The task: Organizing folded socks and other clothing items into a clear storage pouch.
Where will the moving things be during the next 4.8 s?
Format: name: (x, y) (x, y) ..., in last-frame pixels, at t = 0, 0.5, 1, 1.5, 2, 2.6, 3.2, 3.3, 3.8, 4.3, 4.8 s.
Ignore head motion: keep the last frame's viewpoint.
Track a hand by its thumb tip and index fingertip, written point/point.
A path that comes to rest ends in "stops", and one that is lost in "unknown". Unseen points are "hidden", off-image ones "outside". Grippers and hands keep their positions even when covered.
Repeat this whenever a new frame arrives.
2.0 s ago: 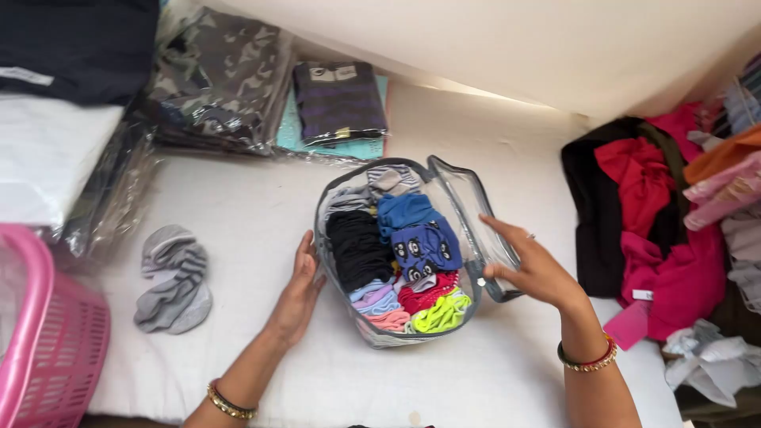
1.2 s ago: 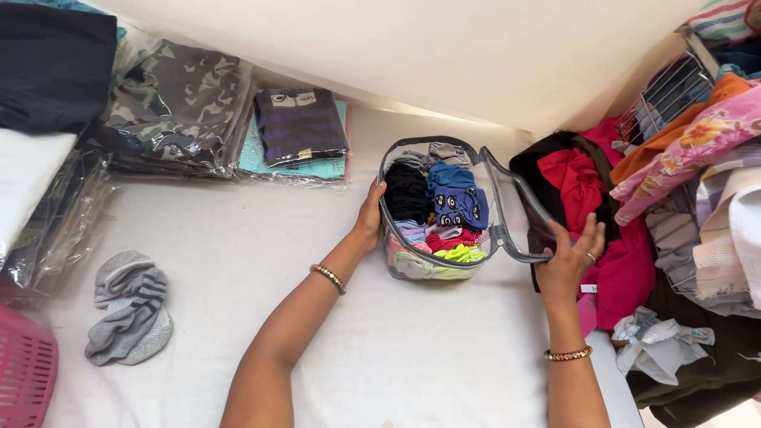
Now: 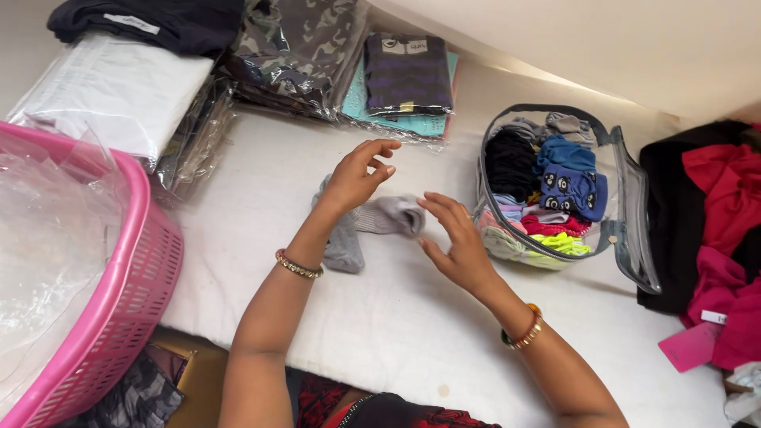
light grey sock: (390, 215) (396, 217) (421, 220) (423, 204) (418, 187) (455, 201) (433, 216) (434, 207) (460, 203) stops
grey sock with black stripes: (341, 241) (341, 241) (341, 241) (341, 241) (341, 241) (341, 241) (341, 241) (343, 237) (359, 241) (373, 236) (395, 215)
left hand: (393, 169)/(398, 145) (365, 217)/(367, 189) (385, 226)/(397, 224) (396, 184)/(408, 193) (404, 194)/(405, 176) (422, 219)/(437, 207) (392, 198)/(385, 194) (338, 211)/(343, 186) (371, 206)/(362, 203) (376, 195)/(380, 164) (394, 211)/(403, 168)
right hand: (420, 243)/(419, 201) (424, 226)/(429, 200) (448, 207)/(450, 198) (423, 234)/(426, 228) (425, 242)/(395, 234) (451, 219)/(470, 188) (428, 227)/(434, 204) (424, 229)/(433, 197) (383, 231)/(387, 192) (380, 214)/(388, 219) (410, 187)/(417, 173)

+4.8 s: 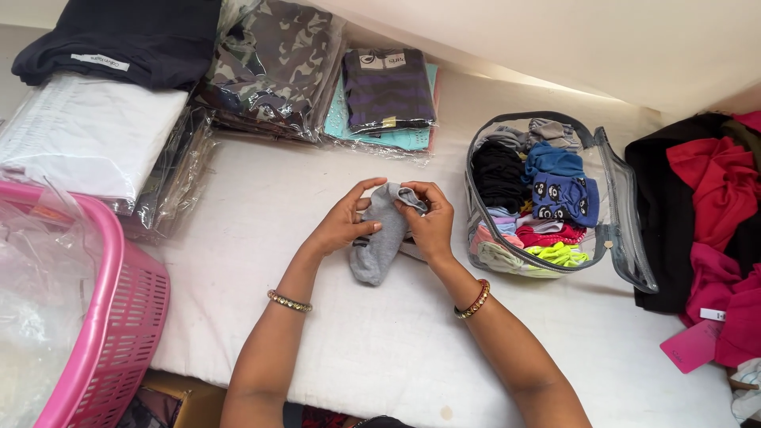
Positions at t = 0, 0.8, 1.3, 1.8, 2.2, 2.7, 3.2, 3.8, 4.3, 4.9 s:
light grey sock: (410, 247) (410, 247) (410, 247) (410, 247) (410, 247) (414, 242) (376, 229) (331, 240) (305, 268) (321, 249)
grey sock with black stripes: (380, 235) (368, 230) (388, 217) (367, 209) (396, 195) (420, 202) (420, 211) (392, 233) (365, 254) (389, 249)
left hand: (383, 228)/(388, 183) (371, 210)/(346, 157) (384, 225)/(384, 196) (370, 203)/(363, 172) (365, 197)/(374, 177) (424, 243)/(426, 226) (398, 221)/(394, 189) (350, 245)/(345, 230) (354, 249)/(358, 229) (344, 222)/(347, 198)
right hand: (397, 202)/(402, 188) (389, 227)/(375, 216) (391, 207)/(398, 201) (380, 233)/(375, 211) (425, 205)/(422, 191) (451, 216)/(449, 201) (449, 208)/(446, 192) (410, 234)/(415, 218) (389, 255)/(382, 245) (422, 216)/(417, 213)

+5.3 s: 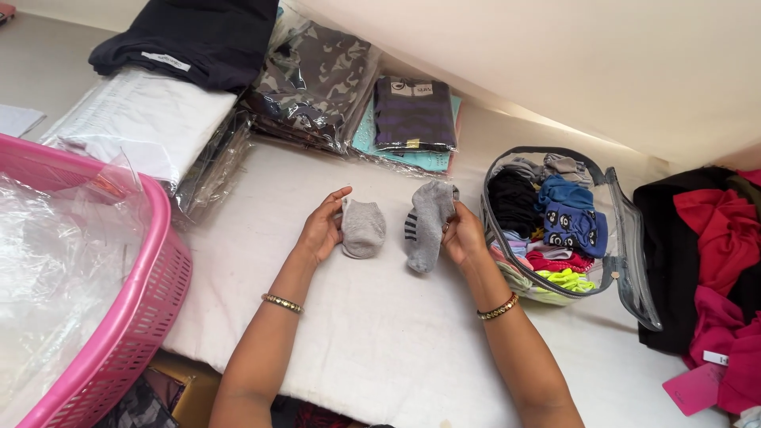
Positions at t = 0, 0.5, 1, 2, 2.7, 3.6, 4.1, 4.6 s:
light grey sock: (361, 228) (360, 226) (360, 210) (363, 200) (312, 181) (344, 189) (390, 216) (396, 228)
grey sock with black stripes: (428, 225) (428, 219) (422, 220) (390, 221) (360, 216) (367, 229) (395, 239) (383, 249)
left hand: (339, 201)/(352, 189) (335, 227)/(369, 202) (346, 203)/(356, 202) (401, 232)/(372, 184) (331, 192)/(346, 185) (355, 205)/(364, 196) (391, 241)/(388, 203) (382, 235)/(390, 219)
right hand: (456, 200)/(439, 198) (453, 202)/(437, 198) (448, 201)/(431, 199) (408, 224)/(396, 199) (387, 251)/(390, 205) (382, 265)/(388, 253) (397, 234)/(408, 233) (393, 269)/(380, 227)

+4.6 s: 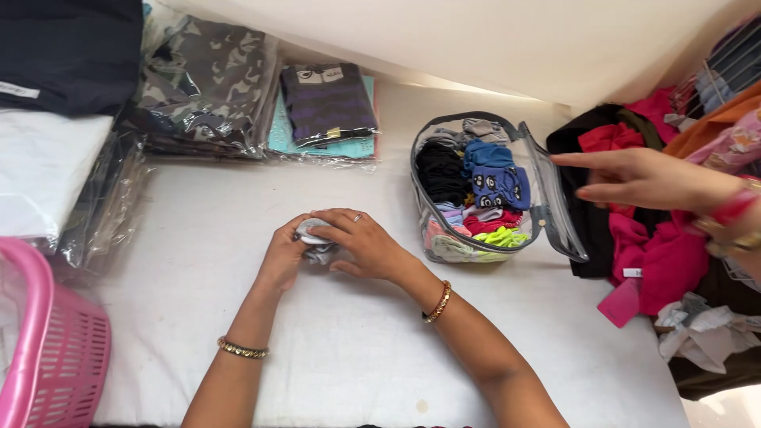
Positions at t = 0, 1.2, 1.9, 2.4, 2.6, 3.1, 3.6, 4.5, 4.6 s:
light grey sock: (314, 235) (340, 257) (340, 244) (346, 230) (347, 233) (347, 233) (347, 233) (339, 256) (339, 254)
grey sock with black stripes: (319, 251) (326, 243) (357, 257) (357, 257) (350, 256) (331, 252) (331, 252) (340, 249) (336, 247)
stack of black socks: (441, 172) (441, 172) (441, 172) (436, 178) (436, 181) (437, 177) (488, 121) (565, 288) (565, 293)
left hand: (318, 235)/(323, 217) (331, 237)/(331, 236) (335, 239)/(333, 229) (343, 241)/(334, 213) (377, 232)/(378, 200) (428, 230)/(445, 207) (409, 225)/(429, 191) (343, 272)/(341, 220) (341, 270)/(338, 219)
right hand: (333, 270)/(309, 231) (342, 239)/(338, 227) (453, 208)/(427, 136) (452, 201)/(435, 151) (453, 206)/(434, 162) (455, 200)/(434, 158) (500, 160)/(489, 88) (569, 322)/(579, 257) (573, 329)/(589, 267)

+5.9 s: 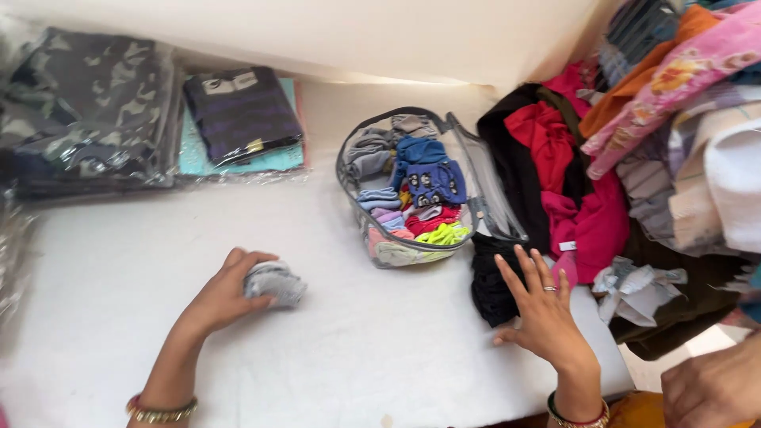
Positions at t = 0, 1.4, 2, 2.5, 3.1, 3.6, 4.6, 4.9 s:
light grey sock: (275, 285) (453, 130) (463, 129) (440, 306) (454, 343) stops
grey sock with black stripes: (281, 277) (451, 126) (459, 124) (437, 300) (441, 308) stops
blue cartoon-print socks: (435, 183) (435, 183) (435, 183) (435, 183) (435, 183) (428, 187) (362, 186) (363, 185)
stack of folded grey socks: (369, 155) (381, 190) (387, 193) (389, 190) (372, 204) stops
left hand: (277, 302)/(277, 262) (383, 159)/(387, 146) (375, 201)/(382, 181) (385, 207)/(377, 166) (410, 303)/(413, 298) (387, 245)/(394, 237) (414, 224)/(388, 195) (399, 231)/(379, 209)
right hand: (497, 342)/(496, 255) (445, 148)/(458, 105) (460, 148)/(471, 100) (457, 315)/(432, 287) (466, 232)/(455, 204) (438, 205)/(435, 174) (375, 183)/(351, 180) (382, 192)/(351, 184)

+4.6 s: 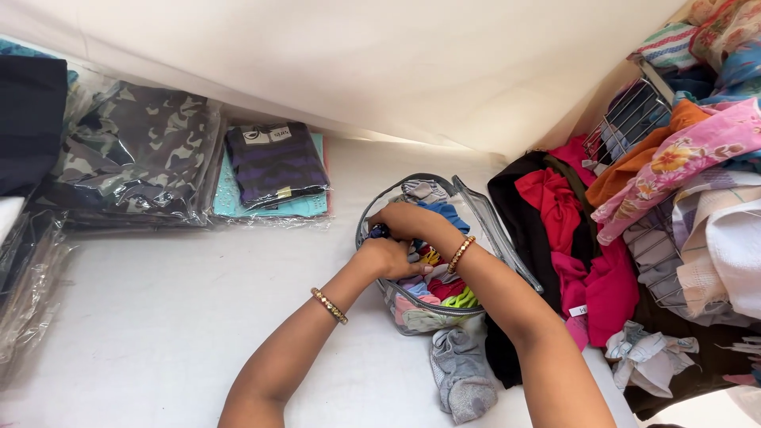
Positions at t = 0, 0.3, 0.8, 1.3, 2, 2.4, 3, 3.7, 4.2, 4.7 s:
plain teal-blue socks: (445, 215) (445, 215) (431, 220) (438, 212) (381, 224) (379, 221) (383, 225) (377, 230) (423, 221) (423, 221)
left hand: (430, 271)/(403, 241) (417, 278)/(396, 255) (412, 230)/(404, 207) (418, 217)/(422, 212) (425, 268)/(396, 248) (364, 221)/(366, 200) (366, 207)/(369, 191) (365, 208)/(371, 192) (417, 218)/(407, 203) (419, 236)/(392, 233)
right hand: (393, 229)/(368, 225) (400, 238)/(370, 230) (441, 239)/(444, 210) (449, 226)/(442, 202) (398, 221)/(383, 213) (390, 219)/(377, 211) (394, 226)/(372, 213) (379, 232)/(376, 227) (425, 214)/(420, 181) (442, 187)/(436, 170)

